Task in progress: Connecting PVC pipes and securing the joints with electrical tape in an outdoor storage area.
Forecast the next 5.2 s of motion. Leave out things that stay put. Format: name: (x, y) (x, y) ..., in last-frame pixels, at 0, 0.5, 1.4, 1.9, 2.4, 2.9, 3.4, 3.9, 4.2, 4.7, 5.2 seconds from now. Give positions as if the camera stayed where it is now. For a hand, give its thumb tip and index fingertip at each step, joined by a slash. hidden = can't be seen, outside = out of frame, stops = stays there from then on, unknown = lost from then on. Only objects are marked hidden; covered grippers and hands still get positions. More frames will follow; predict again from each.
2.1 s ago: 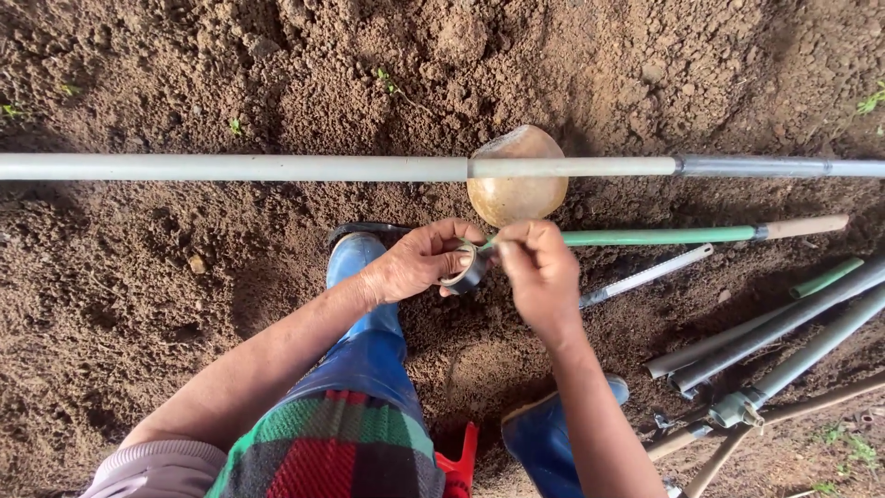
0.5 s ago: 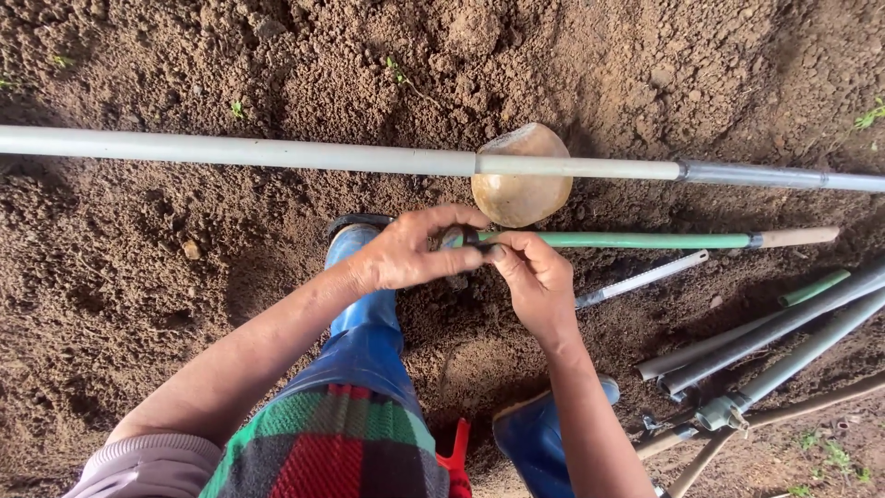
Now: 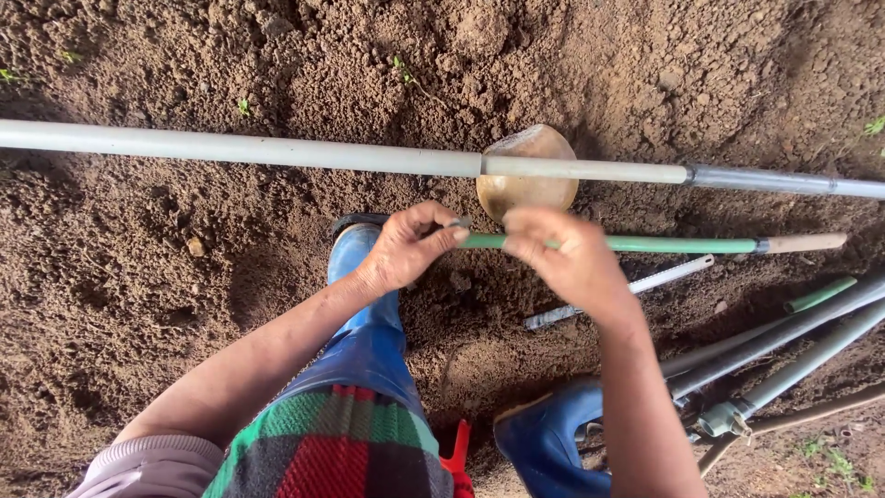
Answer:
roll of black electrical tape: (445, 232) (416, 185) (434, 211) (438, 196) (430, 177) (439, 174) (441, 176) (459, 184) (462, 205) (456, 235) (458, 234)
left hand: (464, 236)/(461, 235) (450, 174)/(438, 176) (458, 194)/(450, 199) (451, 191)/(446, 190) (459, 166)/(458, 163) (479, 166)/(475, 154) (479, 164)/(474, 153) (489, 173)/(481, 172) (476, 181)/(468, 183) (476, 204)/(467, 205) (483, 236)/(473, 216)
right hand: (507, 239)/(499, 223) (498, 176)/(489, 145) (484, 171)/(478, 146) (478, 160)/(478, 146) (475, 160)/(479, 146) (473, 162)/(477, 146) (474, 164)/(474, 147) (475, 162)/(478, 146) (472, 161)/(476, 145) (476, 173)/(471, 151) (478, 225)/(477, 220)

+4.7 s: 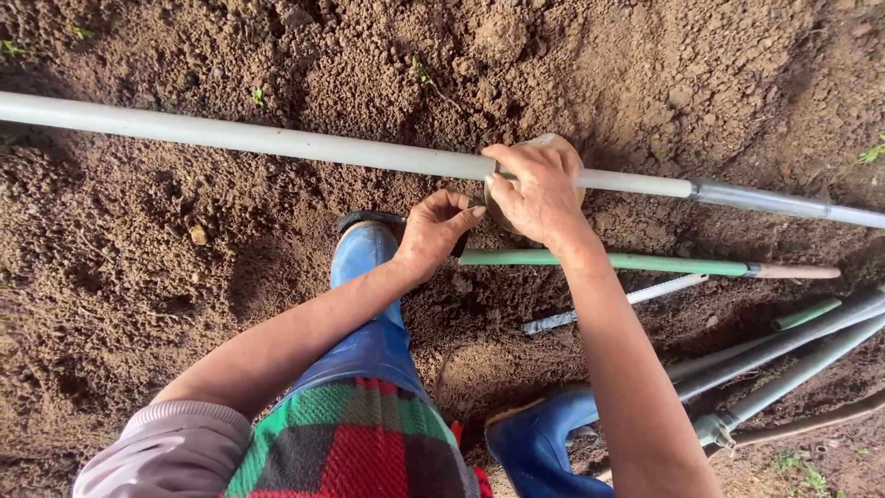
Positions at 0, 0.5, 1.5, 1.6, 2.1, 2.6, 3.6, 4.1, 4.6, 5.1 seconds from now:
roll of black electrical tape: (463, 235) (467, 234) (464, 244) (460, 246) (443, 261) (423, 235) (431, 236) (458, 235) (462, 237) (467, 239)
long joined grey PVC pipe: (494, 169) (493, 160) (493, 160) (493, 160) (495, 160) (487, 182) (479, 203) (485, 214) stops
left hand: (484, 206)/(475, 206) (491, 238)/(483, 217) (496, 249)/(502, 232) (489, 243)/(492, 241) (460, 210)/(460, 216) (451, 180)/(455, 172) (458, 223)/(460, 219) (475, 210)/(474, 192) (478, 232)/(480, 210) (484, 217)/(487, 200)
right hand: (489, 175)/(483, 153) (489, 227)/(486, 222) (504, 228)/(497, 234) (505, 222)/(498, 233) (513, 190)/(500, 154) (512, 191)/(499, 170) (499, 217)/(480, 192) (491, 225)/(483, 199) stops

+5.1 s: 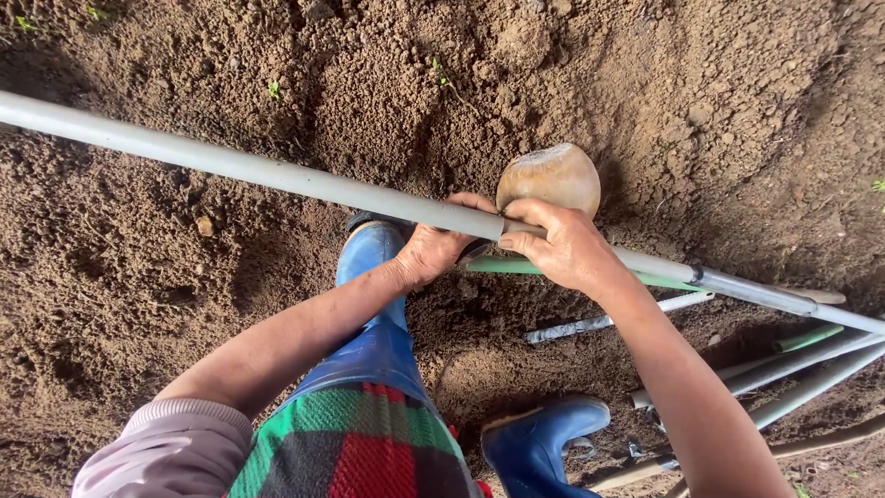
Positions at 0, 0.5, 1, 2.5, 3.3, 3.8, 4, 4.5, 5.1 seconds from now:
roll of black electrical tape: (474, 249) (470, 244) (467, 250) (456, 264) (469, 286) (528, 184) (522, 167) (521, 168) (500, 185)
long joined grey PVC pipe: (502, 228) (499, 220) (501, 221) (477, 233) stops
left hand: (493, 227)/(497, 210) (482, 216)/(482, 204) (488, 259)/(478, 242) (455, 284)/(457, 261) (481, 317)/(463, 304) (529, 210)/(519, 215) (532, 177)/(510, 186) (528, 177)/(507, 189) (506, 172)/(494, 182)
right hand: (502, 243)/(496, 211) (502, 233)/(495, 207) (509, 230)/(498, 202) (478, 239)/(474, 228) (474, 242)/(477, 227) (481, 240)/(485, 238) (481, 239)/(483, 235) (485, 243)/(484, 235) (474, 243)/(482, 225)

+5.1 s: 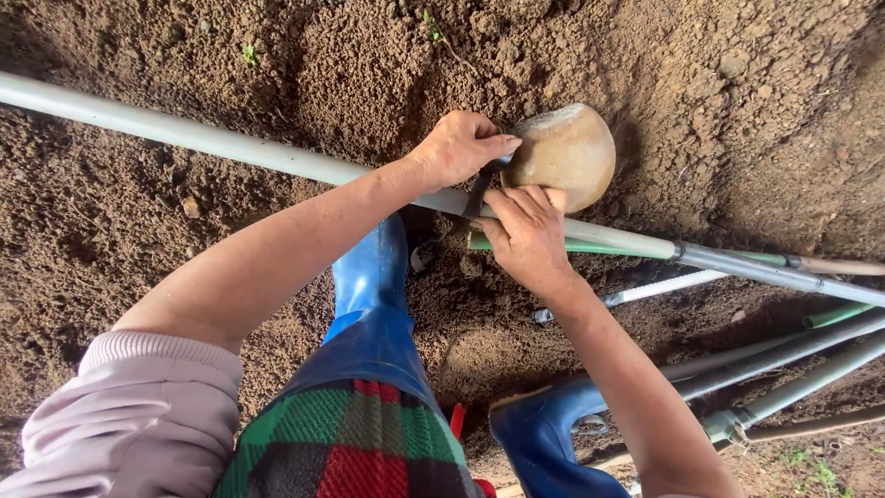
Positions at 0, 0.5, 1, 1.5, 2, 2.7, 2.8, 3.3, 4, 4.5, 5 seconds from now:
roll of black electrical tape: (503, 154) (503, 150) (501, 149) (497, 141) (484, 163) (470, 176) (467, 173) (453, 210) (463, 239) (461, 270) (476, 255)
left hand: (509, 139)/(497, 150) (511, 133)/(498, 151) (515, 129)/(501, 150) (498, 163)/(478, 167) (469, 202)/(460, 151) (490, 210)/(474, 152) (492, 211)/(475, 151) (482, 201)/(482, 189) (473, 216)/(472, 211) (472, 254)/(468, 255) (496, 216)/(498, 242)
right hand: (475, 218)/(483, 199) (475, 216)/(483, 195) (478, 217)/(487, 189) (479, 214)/(481, 191) (485, 215)/(483, 187) (483, 220)/(480, 189) (484, 221)/(479, 189) (485, 213)/(479, 180) (489, 204)/(473, 172) (482, 205)/(478, 175) (491, 206)/(480, 181)

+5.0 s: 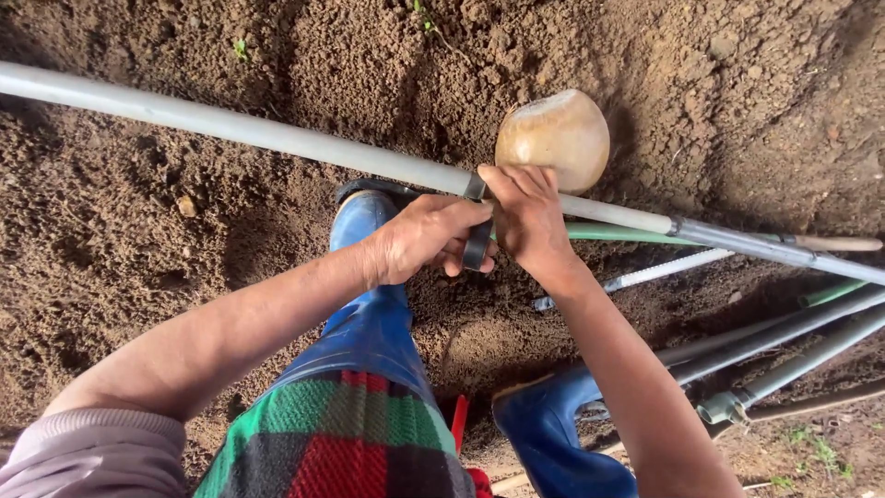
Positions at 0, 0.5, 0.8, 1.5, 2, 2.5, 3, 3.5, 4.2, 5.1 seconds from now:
roll of black electrical tape: (477, 245) (502, 179) (499, 169) (487, 172) (484, 147) (474, 141) (485, 154) (496, 139) (498, 150) (475, 222)
left hand: (497, 205)/(498, 232) (495, 140)/(513, 189) (494, 123)/(503, 189) (479, 211)/(463, 204) (488, 192)/(481, 180) (487, 200)/(477, 183) (485, 198)/(473, 179) (496, 187)/(483, 173) (488, 190)/(479, 174) (468, 167)/(469, 175)
right hand: (490, 197)/(478, 173) (480, 199)/(494, 187) (473, 210)/(494, 192) (498, 175)/(497, 188) (486, 165)/(484, 176) (479, 170)/(482, 182) (522, 211)/(512, 198) (489, 208)/(522, 159) (476, 175)/(468, 182) (472, 245)/(463, 234)

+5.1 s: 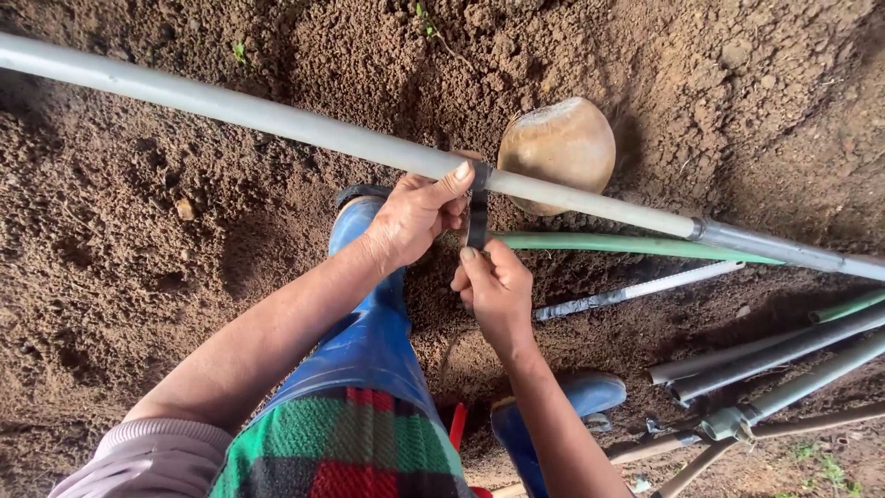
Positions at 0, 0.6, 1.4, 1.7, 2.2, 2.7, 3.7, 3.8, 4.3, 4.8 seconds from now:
roll of black electrical tape: (474, 228) (496, 247) (502, 133) (494, 157) (486, 178) (485, 171) (464, 260) (467, 259) (495, 187) (500, 181)
long joined grey PVC pipe: (478, 176) (482, 186) (490, 202) (489, 202) (487, 208) (488, 208) (480, 190) stops
left hand: (467, 172)/(469, 180) (476, 193)/(477, 188) (483, 218)/(482, 203) (491, 221)/(487, 189) (489, 226)/(484, 188) (487, 222)/(483, 199) (484, 195)/(478, 172) (480, 197)/(476, 171) (480, 196)/(482, 167) (498, 200)/(487, 174)
right hand: (470, 252)/(462, 241) (494, 279)/(481, 272) (522, 90)/(536, 107) (508, 115)/(509, 119) (519, 215)/(509, 226) (476, 205)/(483, 174) (460, 281)/(445, 272) (461, 289)/(447, 282) (515, 199)/(521, 222) (492, 181)/(494, 176)

